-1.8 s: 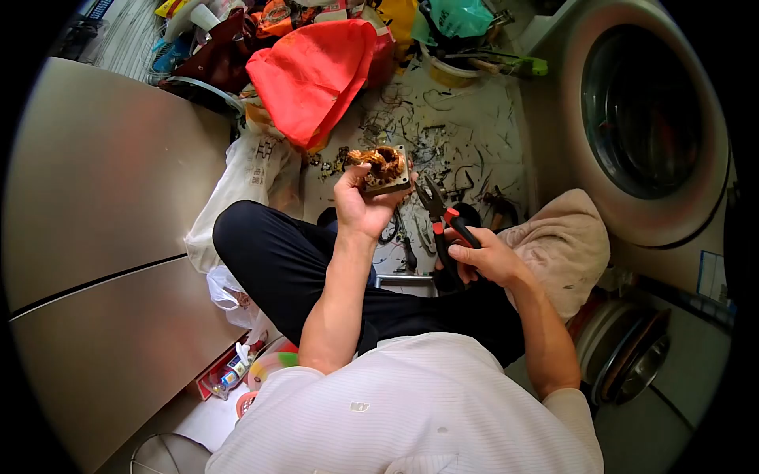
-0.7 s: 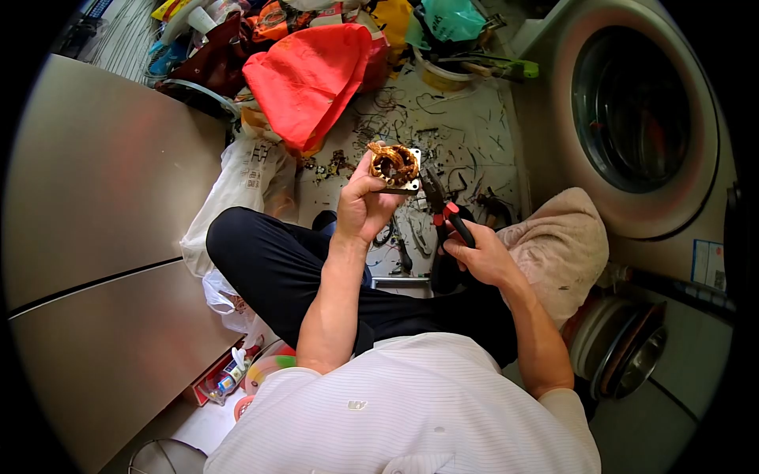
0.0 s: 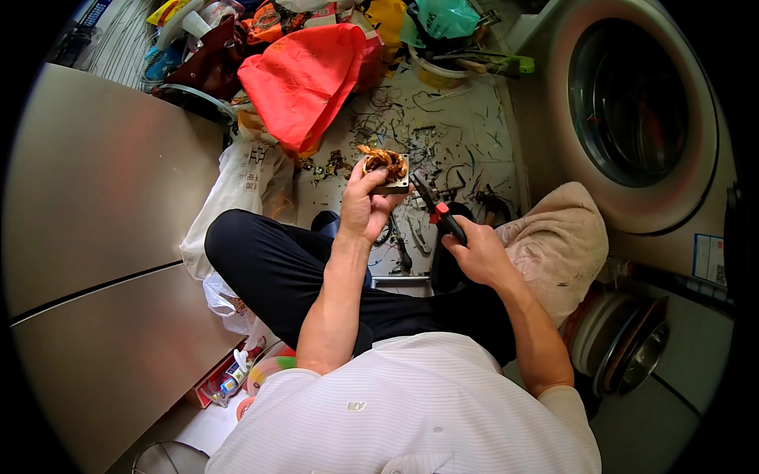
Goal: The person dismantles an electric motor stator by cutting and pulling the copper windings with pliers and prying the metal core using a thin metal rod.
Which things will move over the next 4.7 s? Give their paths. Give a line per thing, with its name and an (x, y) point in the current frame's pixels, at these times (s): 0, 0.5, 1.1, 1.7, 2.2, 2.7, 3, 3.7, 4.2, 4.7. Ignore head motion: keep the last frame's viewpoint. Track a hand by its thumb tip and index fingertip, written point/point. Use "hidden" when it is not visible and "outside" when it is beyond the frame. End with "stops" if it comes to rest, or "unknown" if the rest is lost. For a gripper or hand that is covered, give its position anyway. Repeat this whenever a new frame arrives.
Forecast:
motor stator with copper windings: (388, 171) (385, 178) (392, 188) (416, 207) (407, 196) (360, 175) (351, 171) (375, 176) stops
red and black pliers: (440, 213) (440, 215) (440, 216) (427, 176) (456, 160) (422, 200) (417, 208) (420, 209) (419, 217) (412, 226)
left hand: (383, 172)/(383, 152) (391, 179)/(372, 153) (386, 177)/(392, 168) (419, 205)/(424, 187) (403, 196)/(403, 175) (359, 180)/(343, 159) (356, 178)/(336, 154) (380, 186)/(368, 154) (383, 190)/(374, 155) (383, 162)/(379, 157)
right hand: (446, 242)/(448, 230) (457, 234)/(455, 221) (452, 229)/(452, 217) (426, 206)/(435, 185) (440, 183)/(446, 174) (426, 224)/(433, 232) (430, 227)/(432, 223) (444, 224)/(445, 219) (425, 243)/(430, 239) (419, 254)/(425, 256)

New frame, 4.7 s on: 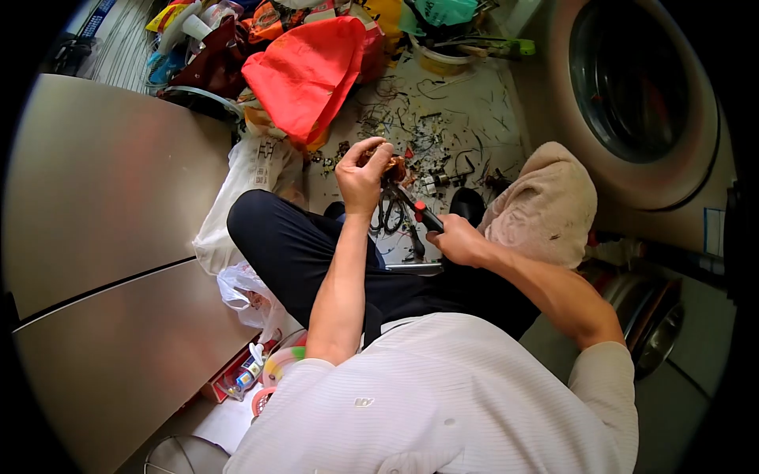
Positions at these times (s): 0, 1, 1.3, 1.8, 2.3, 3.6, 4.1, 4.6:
motor stator with copper windings: (383, 166) (387, 171) (391, 172) (399, 175) (403, 180) (397, 170) (400, 170) (359, 143)
red and black pliers: (421, 210) (426, 215) (424, 216) (428, 221) (443, 186) (448, 248) (442, 234) (436, 171)
left hand: (388, 146)/(384, 142) (375, 146)/(386, 148) (379, 148)/(389, 151) (394, 158)/(385, 159) (385, 162)/(404, 159) (380, 149)/(402, 145) (382, 150)/(408, 150) (338, 130)/(358, 125)
right hand: (429, 237)/(436, 239) (432, 240)/(437, 250) (432, 242)/(437, 252) (434, 244)/(441, 247) (437, 206)/(432, 203) (448, 277)/(428, 261) (451, 265)/(434, 243) (440, 194)/(442, 195)

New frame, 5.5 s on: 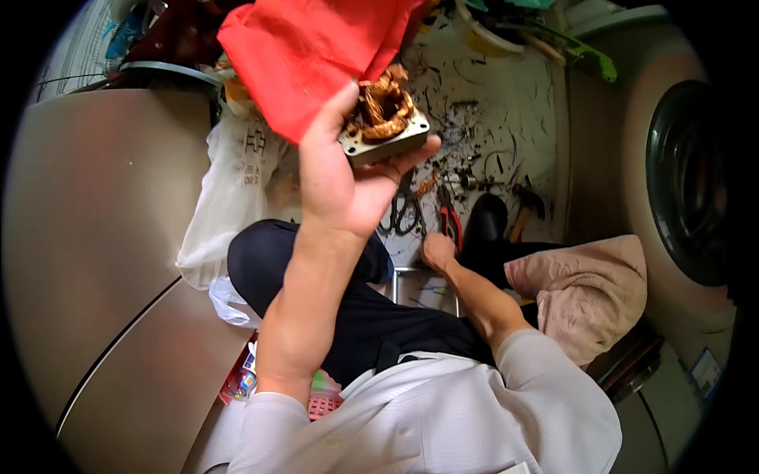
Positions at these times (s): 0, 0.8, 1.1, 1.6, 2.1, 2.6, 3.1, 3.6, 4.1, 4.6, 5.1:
motor stator with copper windings: (383, 121) (405, 124) (401, 129) (373, 130) (387, 126) (363, 125) (361, 125) (367, 136) (343, 131) (372, 129) (375, 125)
thin metal rod with black handle (screwdriver): (427, 237) (497, 265) (494, 269) (496, 278) (482, 272) (466, 260) (452, 259) (485, 292) (424, 254) (474, 280) (459, 294)
left hand: (342, 90)/(391, 86) (359, 96)/(408, 92) (356, 100)/(402, 98) (366, 106)/(382, 101) (346, 98)/(385, 96) (336, 102)/(364, 100) (322, 105)/(353, 101) (329, 107)/(359, 105) (304, 114)/(329, 109) (320, 105)/(367, 99) (321, 107)/(372, 103)
right hand: (423, 241)/(429, 242) (515, 301)/(519, 272) (522, 301)/(511, 276) (534, 303)/(512, 271) (509, 303)/(506, 271) (484, 288)/(480, 254) (467, 289)/(465, 252) (519, 297)/(499, 271) (442, 277)/(438, 248) (497, 293)/(486, 265) (491, 302)/(473, 272)

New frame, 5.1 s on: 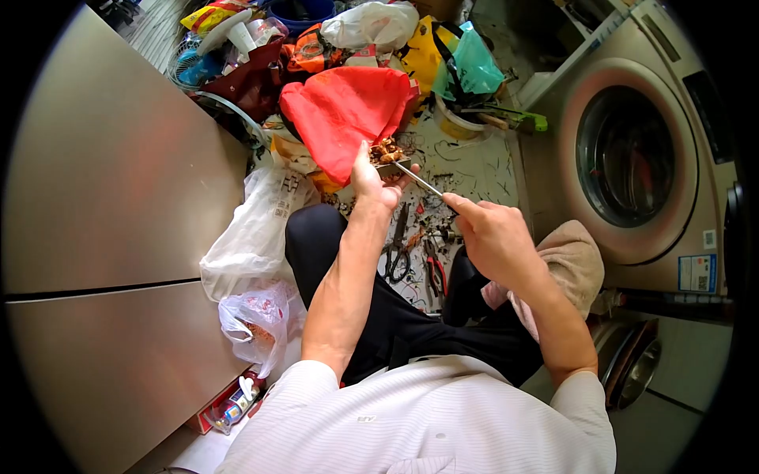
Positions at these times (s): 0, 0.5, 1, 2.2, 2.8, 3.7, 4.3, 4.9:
motor stator with copper windings: (388, 158) (379, 154) (373, 149) (385, 143) (394, 151) (411, 167) (444, 211) (472, 249)
thin metal rod with black handle (screwdriver): (440, 194) (436, 202) (418, 209) (460, 170) (428, 186) (441, 234) (452, 276) (482, 320)
left hand: (359, 143)/(387, 145) (368, 139)/(380, 141) (359, 137)/(371, 136) (381, 142)/(374, 130) (380, 130)/(385, 129) (410, 140)/(411, 133) (460, 214)/(459, 196) (483, 270)/(490, 246)
right hand: (462, 220)/(447, 198) (450, 226)/(441, 205) (427, 237)/(423, 212) (492, 198)/(473, 181) (439, 224)/(433, 182) (448, 236)/(434, 251) (445, 288)/(446, 304) (470, 332)/(479, 341)

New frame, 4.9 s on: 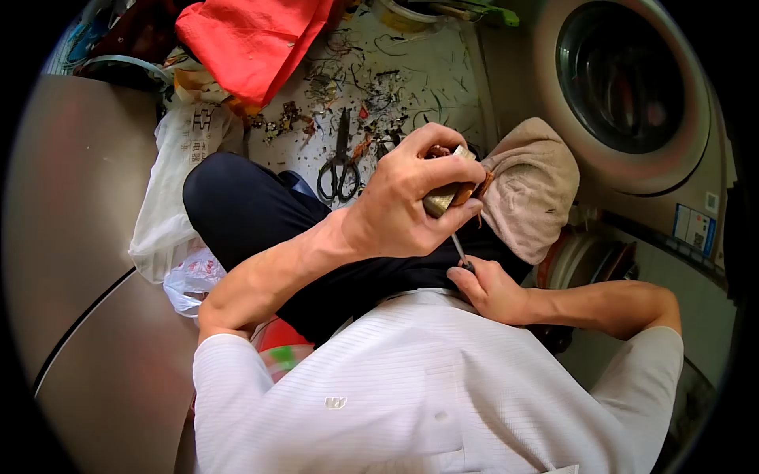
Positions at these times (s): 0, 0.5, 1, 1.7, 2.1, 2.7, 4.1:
motor stator with copper windings: (452, 180) (410, 124) (423, 127) (349, 73) stops
thin metal rod with black handle (screwdriver): (463, 256) (447, 204) (450, 197) (443, 155) (426, 151) (427, 150) (434, 150)
left hand: (469, 208)/(481, 177) (422, 95)/(426, 95) (437, 100)/(438, 106) (307, 42)/(345, 45) (309, 44)/(349, 45) (356, 40)/(352, 39) (336, 45)/(348, 46)
right hand: (450, 274)/(460, 280) (454, 217)/(455, 241) (446, 210)/(455, 236) (443, 173)/(442, 172) (430, 167)/(435, 171) (424, 168)/(415, 185) (437, 158)/(434, 178)

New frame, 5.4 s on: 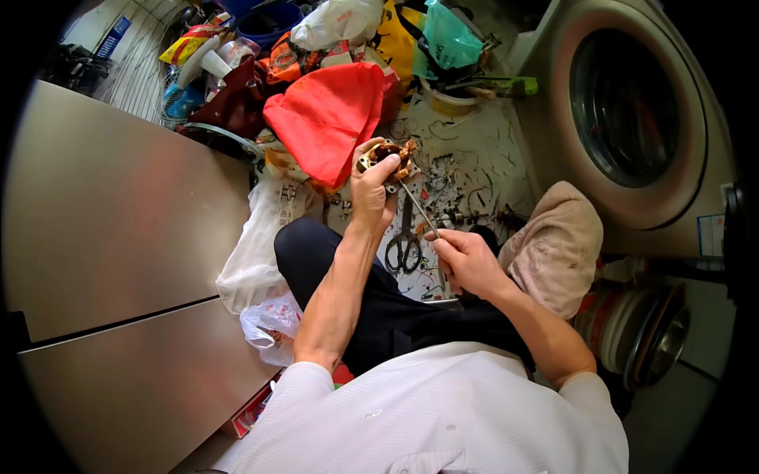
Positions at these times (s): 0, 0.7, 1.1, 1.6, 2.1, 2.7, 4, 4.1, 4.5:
motor stator with copper windings: (388, 164) (385, 160) (375, 165) (365, 156) (362, 157) (363, 151) (379, 154) (371, 154) (377, 154)
thin metal rod with black handle (screwdriver): (434, 231) (435, 224) (433, 214) (402, 216) (395, 219) (404, 206) (406, 197) stops
left hand: (393, 158)/(381, 140) (388, 156)/(377, 137) (353, 146)/(358, 141) (336, 142)/(349, 141) (333, 143)/(345, 143) (333, 136)/(345, 135) (338, 137)/(360, 135) (332, 136)/(353, 135) (339, 139)/(360, 134)
right hand: (438, 244)/(427, 246) (439, 233)/(433, 237) (437, 221)/(429, 232) (406, 226)/(395, 231) (396, 227)/(383, 231) (406, 217)/(395, 223) (412, 220)/(405, 193) (410, 216)/(403, 190) (402, 211)/(404, 191)

